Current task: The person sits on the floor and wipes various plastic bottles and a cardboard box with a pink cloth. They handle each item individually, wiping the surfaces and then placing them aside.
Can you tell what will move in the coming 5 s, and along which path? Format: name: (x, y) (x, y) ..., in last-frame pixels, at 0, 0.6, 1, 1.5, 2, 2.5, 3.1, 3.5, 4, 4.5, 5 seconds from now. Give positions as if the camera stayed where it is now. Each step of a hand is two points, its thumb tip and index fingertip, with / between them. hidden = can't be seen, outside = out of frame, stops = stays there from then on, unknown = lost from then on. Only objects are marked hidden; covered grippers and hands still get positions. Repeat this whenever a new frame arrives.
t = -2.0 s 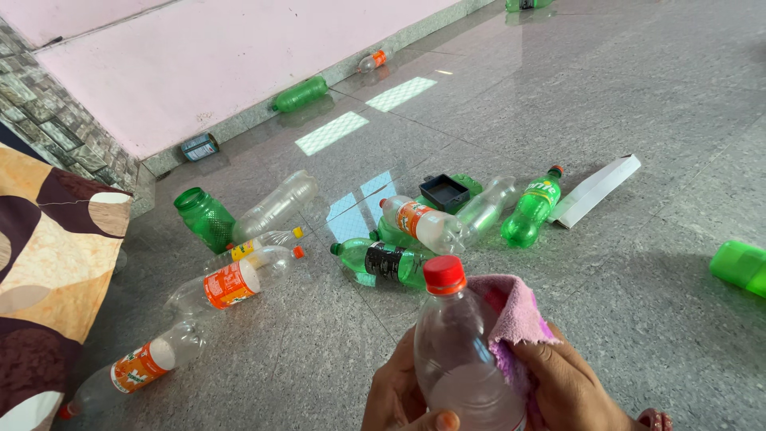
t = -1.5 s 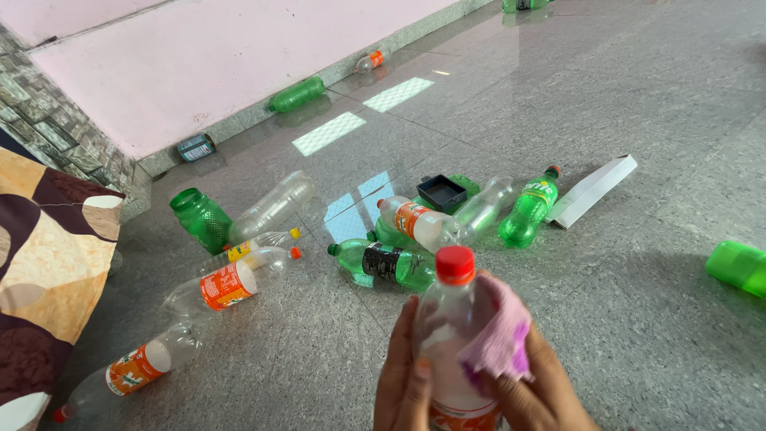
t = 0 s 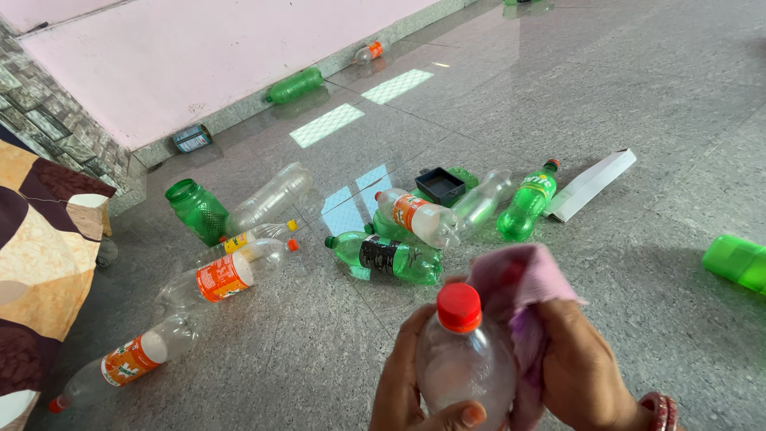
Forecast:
clear bottle with orange label and red cap: (467, 374) (478, 380) (448, 380) (450, 386) (430, 353) (409, 355) (419, 352) (457, 367) (437, 355) (444, 358) (437, 360)
pink cloth: (524, 305) (489, 320) (528, 344) (518, 343) (542, 307) (502, 332) (519, 323) (518, 319) (494, 348) (495, 358) (499, 355)
left hand: (481, 406)/(456, 302) (512, 417)/(462, 316) (505, 416)/(471, 323) (494, 421)/(457, 332) (491, 389)/(426, 303) (476, 372)/(411, 305) (474, 382)/(408, 302) (498, 416)/(436, 304) (493, 386)/(407, 294) (494, 393)/(417, 298) (488, 396)/(412, 296)
right hand: (542, 295)/(492, 279) (494, 330)/(494, 304) (510, 300)/(513, 319) (497, 293)/(484, 321) (580, 259)/(511, 263) (502, 325)/(481, 283) (505, 316)/(481, 282) (509, 295)/(485, 275) (481, 332)/(473, 299) (482, 346)/(458, 298) (489, 344)/(455, 297)

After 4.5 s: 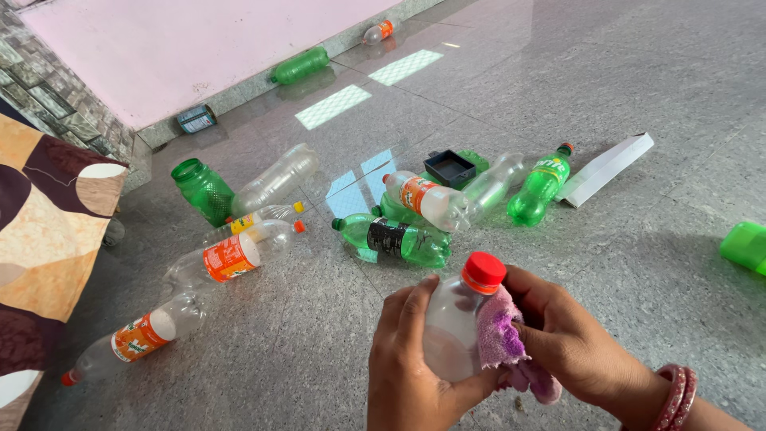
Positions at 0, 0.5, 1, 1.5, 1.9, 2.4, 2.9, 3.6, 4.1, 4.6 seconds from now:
clear bottle with orange label and red cap: (457, 338) (450, 340) (457, 341) (455, 342) (452, 340) (450, 342) (452, 344) (466, 346) (470, 349) (479, 352)
pink cloth: (507, 340) (512, 336) (513, 343) (514, 343) (519, 334) (518, 330) (516, 332) (525, 330) (526, 326) (533, 310)
left hand: (508, 374)/(431, 277) (502, 377)/(425, 275) (511, 379)/(431, 283) (508, 378)/(430, 281) (503, 382)/(426, 275) (495, 386)/(421, 273) (491, 389)/(420, 275) (508, 399)/(441, 285) (512, 402)/(449, 291) (517, 414)/(459, 298)
right hand: (495, 327)/(471, 279) (503, 325)/(468, 278) (508, 333)/(470, 282) (511, 333)/(470, 280) (521, 318)/(475, 278) (511, 300)/(473, 287) (503, 307)/(473, 290) (509, 306)/(479, 288) (506, 296)/(471, 289) (516, 293)/(501, 286)

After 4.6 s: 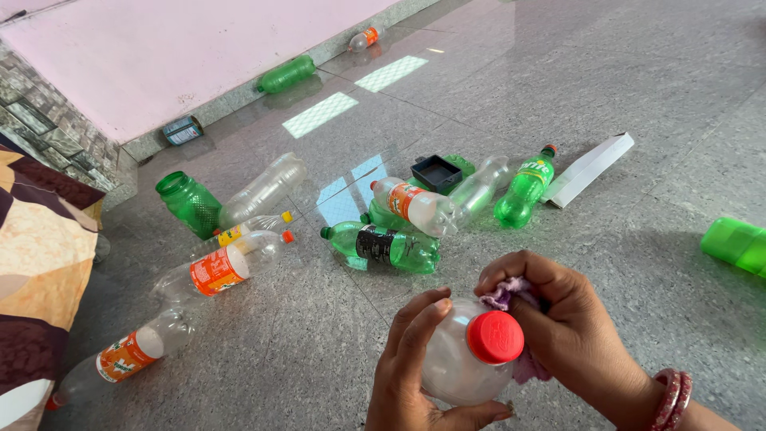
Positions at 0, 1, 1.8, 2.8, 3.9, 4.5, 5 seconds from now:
pink cloth: (517, 314) (551, 318) hidden hidden hidden (471, 305) (507, 259)
left hand: (504, 419)/(443, 304) (497, 403)/(425, 302) unknown
right hand: (500, 297)/(485, 291) (496, 351)/(500, 291) unknown

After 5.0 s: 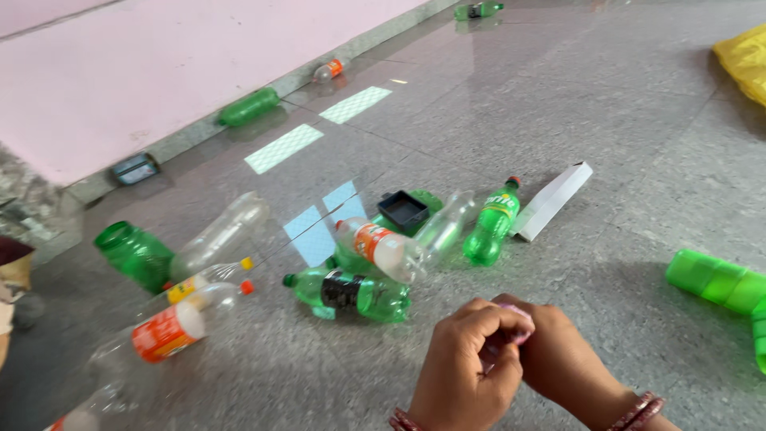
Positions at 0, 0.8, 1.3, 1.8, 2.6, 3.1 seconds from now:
pink cloth: (507, 333) (519, 296) (486, 311) outside (545, 358) outside
clear Mirinda bottle with red cap: (377, 247) (388, 242) (393, 282) (401, 319) (488, 399) (359, 365)
left hand: (506, 338)/(515, 324) (441, 252)/(402, 238) (390, 306)/(371, 302) outside/(386, 378) outside/(462, 398) (334, 416)/(342, 379)
right hand: (489, 338)/(489, 323) (517, 293)/(514, 280) (480, 335)/(471, 299) outside/(392, 384) (527, 333)/(508, 320) outside/(359, 391)

